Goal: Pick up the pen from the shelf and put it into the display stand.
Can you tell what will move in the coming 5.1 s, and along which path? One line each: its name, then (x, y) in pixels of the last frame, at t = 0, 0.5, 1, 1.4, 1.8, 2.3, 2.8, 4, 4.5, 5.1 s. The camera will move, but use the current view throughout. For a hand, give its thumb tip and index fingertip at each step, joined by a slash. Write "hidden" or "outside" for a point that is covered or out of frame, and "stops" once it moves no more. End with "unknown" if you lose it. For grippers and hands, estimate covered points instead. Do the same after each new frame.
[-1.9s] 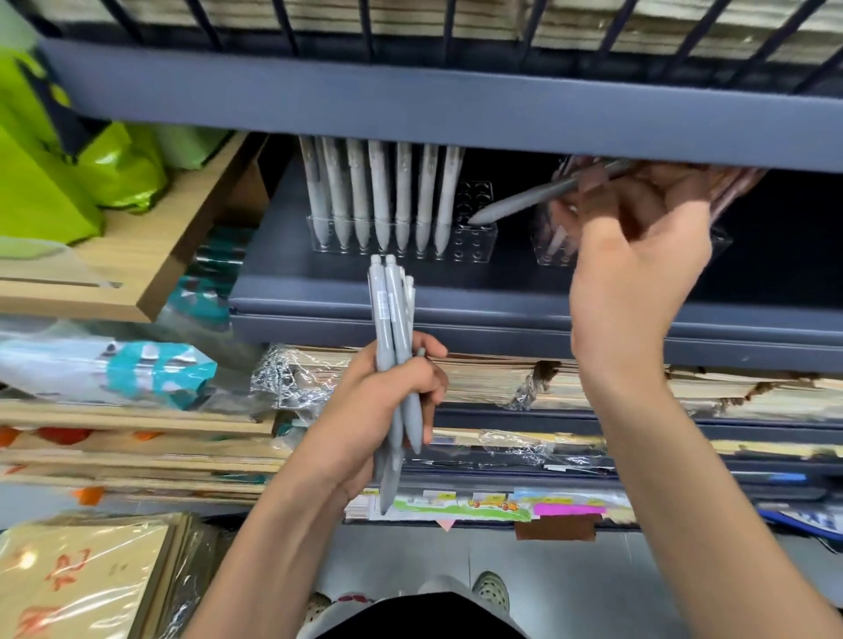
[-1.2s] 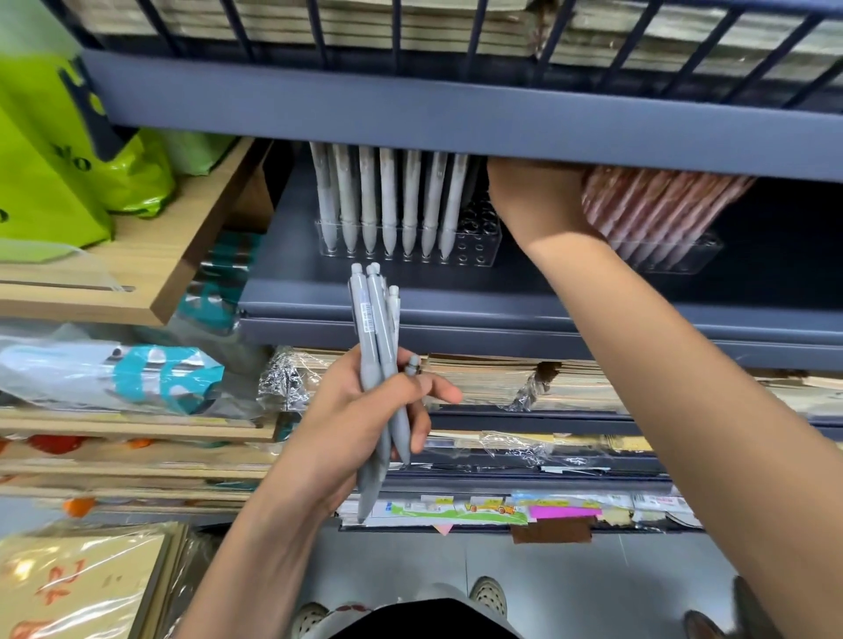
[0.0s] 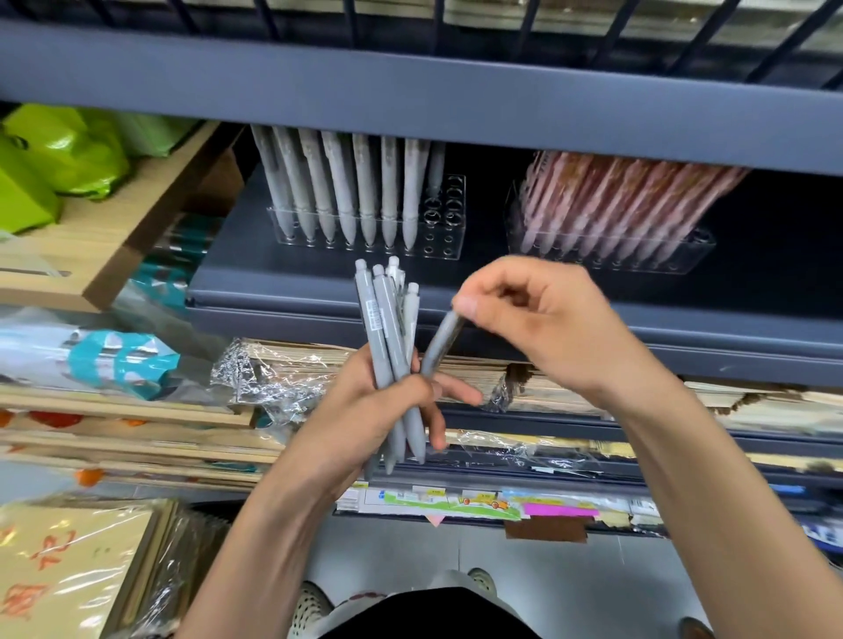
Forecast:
bunch of gray pens: (391, 358) (368, 350) (345, 353) (347, 358) (351, 346) (376, 353) (347, 365) (357, 365) (366, 358) (326, 343)
gray pen: (439, 347) (453, 291) (476, 162) (453, 168) (434, 173) (434, 173) (434, 173) hidden hidden hidden
gray pen: hidden hidden hidden hidden (384, 348) (449, 318) (480, 198) (435, 177) stops
gray pen: hidden hidden hidden hidden (365, 342) (394, 356) (371, 367) (401, 371) (442, 324) (482, 200)
left hand: (438, 387)/(425, 373) (418, 375)/(397, 365) (373, 329)/(372, 374) (374, 357)/(367, 374) (376, 346)/(373, 359) (406, 356)/(402, 375) (389, 360)/(392, 379) (414, 392)/(388, 379) (406, 363)/(404, 376) (330, 331)/(361, 358)
right hand: (455, 307)/(454, 310) (450, 302)/(441, 278) (495, 159)/(482, 162) (459, 141)/(457, 138) (424, 238)/(417, 245) (483, 253)/(485, 256) (484, 199)/(506, 177) (422, 337)/(413, 328) (479, 273)/(463, 251) (489, 193)/(499, 176)

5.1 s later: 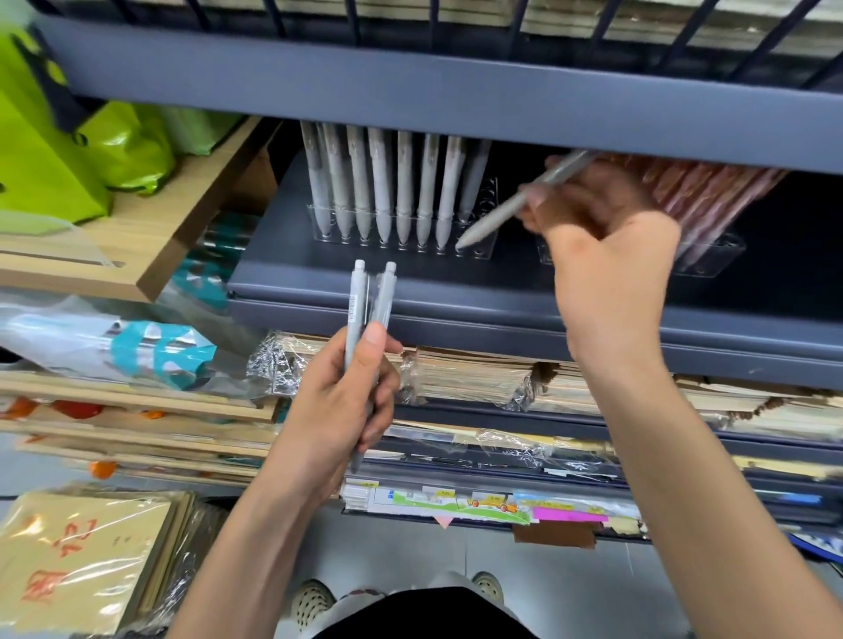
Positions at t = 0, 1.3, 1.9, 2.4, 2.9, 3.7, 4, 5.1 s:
bunch of gray pens: (367, 336) (364, 346) (413, 335) (396, 342) (357, 350) (414, 351) hidden hidden
gray pen: (524, 200) (473, 191) stops
gray pen: hidden (388, 345) (480, 304) (576, 185) (538, 178) (492, 170) (492, 170) hidden
gray pen: hidden (349, 335) (400, 327) (388, 333) (351, 340) (408, 348) (458, 337) hidden
gray pen: hidden (366, 356) (420, 345) (402, 359) (364, 366) (421, 358) (471, 361) (408, 370)
left hand: (375, 324)/(399, 352) (383, 352)/(385, 362) (435, 331)/(443, 353) (405, 334)/(434, 341) (370, 344)/(397, 351) (418, 370)/(451, 350) (465, 376)/(495, 362) (407, 378)/(410, 375)
right hand: (530, 194)/(542, 178) (501, 197)/(508, 177) (518, 258)/(515, 244) (573, 196)/(590, 186) (530, 156)/(536, 153) (453, 278)/(450, 291) (487, 296)/(487, 304) unknown

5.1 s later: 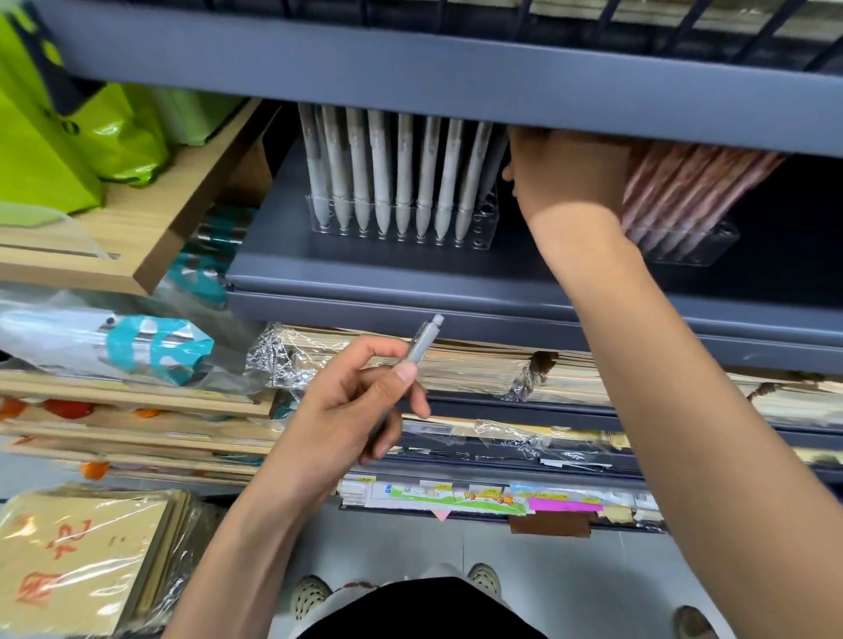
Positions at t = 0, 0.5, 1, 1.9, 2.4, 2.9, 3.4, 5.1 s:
gray pen: (411, 360) (419, 343) (504, 300) (503, 169) (493, 169) (493, 169) hidden hidden
left hand: (410, 367)/(413, 364) (406, 369)/(409, 355) (461, 356)/(459, 340) (412, 321)/(392, 268) (409, 323)/(394, 267) (382, 317)/(400, 293) (481, 555)/(494, 556) outside

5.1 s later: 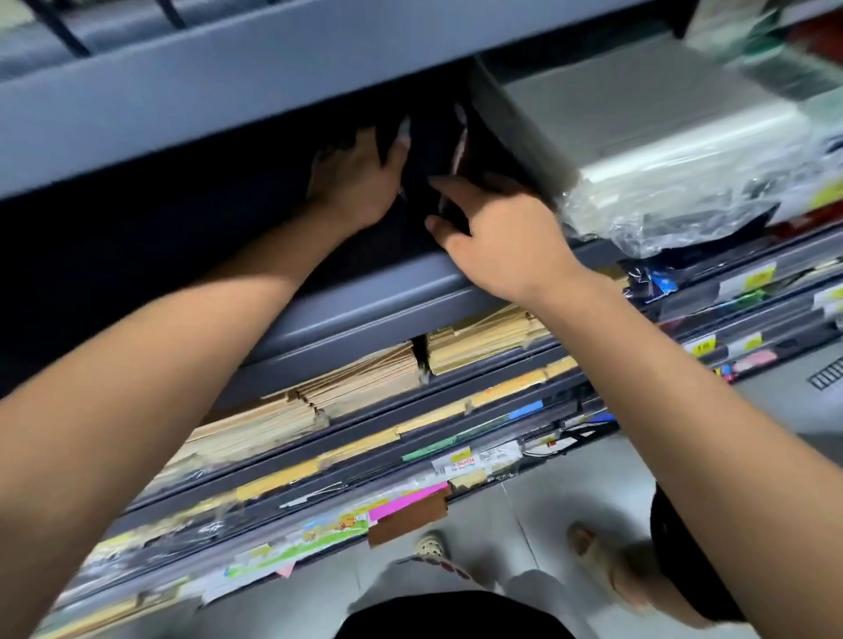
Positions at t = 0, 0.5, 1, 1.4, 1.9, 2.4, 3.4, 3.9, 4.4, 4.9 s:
pink patterned pen: (456, 158) (470, 170) (449, 183) (457, 179) (454, 180) (449, 178) (429, 168) (451, 192) (56, 388) outside
pink patterned pen: hidden hidden hidden (363, 191) (367, 211) (398, 196) (358, 194) (277, 218) outside outside
pink patterned pen: hidden hidden hidden hidden (309, 207) hidden hidden hidden outside outside
gray pen: hidden hidden hidden hidden (336, 207) (382, 195) (352, 184) (263, 216) outside outside
right hand: (430, 220)/(430, 173) (473, 210)/(488, 199) (479, 213)/(492, 201) (476, 210)/(494, 196) (476, 213)/(495, 196) (476, 214)/(495, 202) (456, 187)/(469, 195) (456, 227)/(452, 246) (96, 445)/(74, 419) outside

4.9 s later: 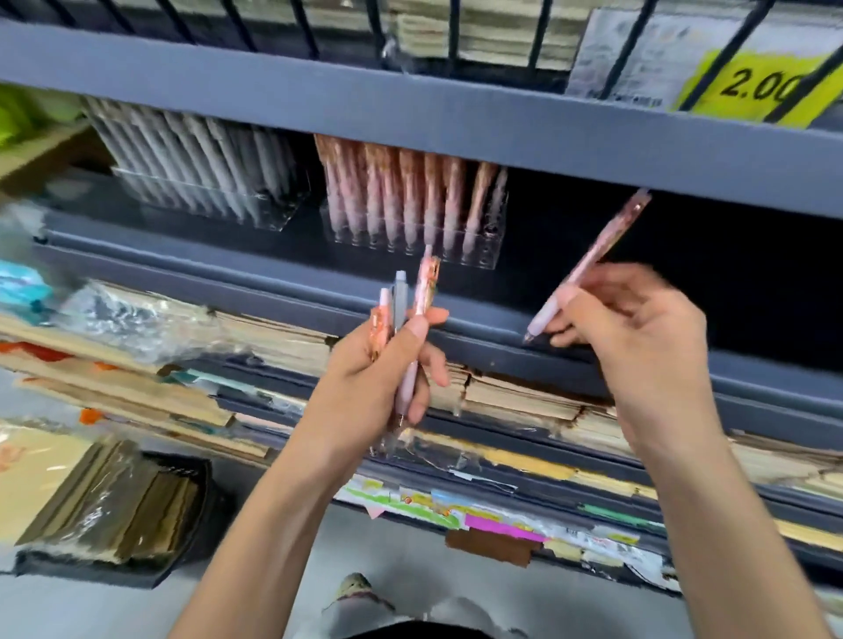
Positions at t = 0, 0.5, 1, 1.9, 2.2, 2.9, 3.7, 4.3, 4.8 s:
pink patterned pen: (587, 265) (538, 183) hidden hidden hidden hidden hidden hidden hidden
pink patterned pen: (416, 329) (408, 316) (374, 324) (367, 355) (381, 352) (597, 191) hidden hidden hidden
pink patterned pen: (379, 332) (363, 309) (328, 320) (314, 347) (325, 345) (347, 327) (353, 348) (381, 368) (424, 334)
gray pen: (399, 314) (388, 303) (356, 314) (345, 339) (357, 339) (364, 354) (382, 369) (410, 381) (422, 379)
left hand: (420, 316)/(448, 313) (404, 303)/(427, 311) (366, 313)/(391, 323) (355, 340)/(365, 377) (366, 342)/(379, 372) (377, 330)/(382, 342) (392, 349)/(402, 354) (411, 374)/(412, 375) (406, 387)/(411, 402)
right hand: (561, 292)/(567, 282) (558, 197)/(539, 192) (529, 152)/(527, 166) (513, 185)/(524, 186) (518, 194)/(522, 193) (662, 202)/(686, 170) (524, 143)/(534, 131) (398, 340)/(394, 326) (474, 274)/(463, 277)

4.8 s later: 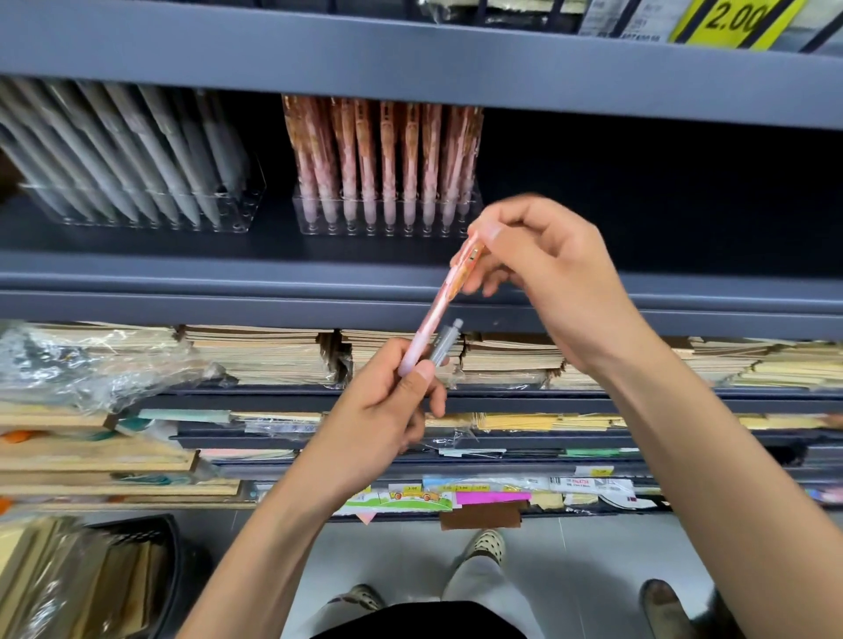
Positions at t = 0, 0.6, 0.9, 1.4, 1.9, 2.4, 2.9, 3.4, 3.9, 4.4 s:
pink patterned pen: (443, 302) (553, 170) (514, 155) (482, 173) (476, 166) stops
gray pen: (441, 349) (438, 332) (410, 311) (394, 334) (313, 324) (218, 284) (235, 195) (214, 148) stops
left hand: (428, 360)/(436, 374) (430, 345)/(440, 342) (403, 322)/(411, 324) (381, 349)/(392, 351) (296, 353)/(296, 346) (191, 335)/(202, 322) (12, 234)/(6, 220) (54, 195)/(24, 172) (47, 195)/(30, 174) (35, 181)/(27, 172)
right hand: (482, 234)/(474, 238) (563, 169)/(579, 154) (540, 142)/(558, 127) (489, 151)/(488, 158) (467, 184)/(452, 172) (235, 253)/(240, 247) (226, 210)/(222, 192) (202, 139)/(235, 140) (205, 151)/(234, 135) (206, 165)/(229, 153)

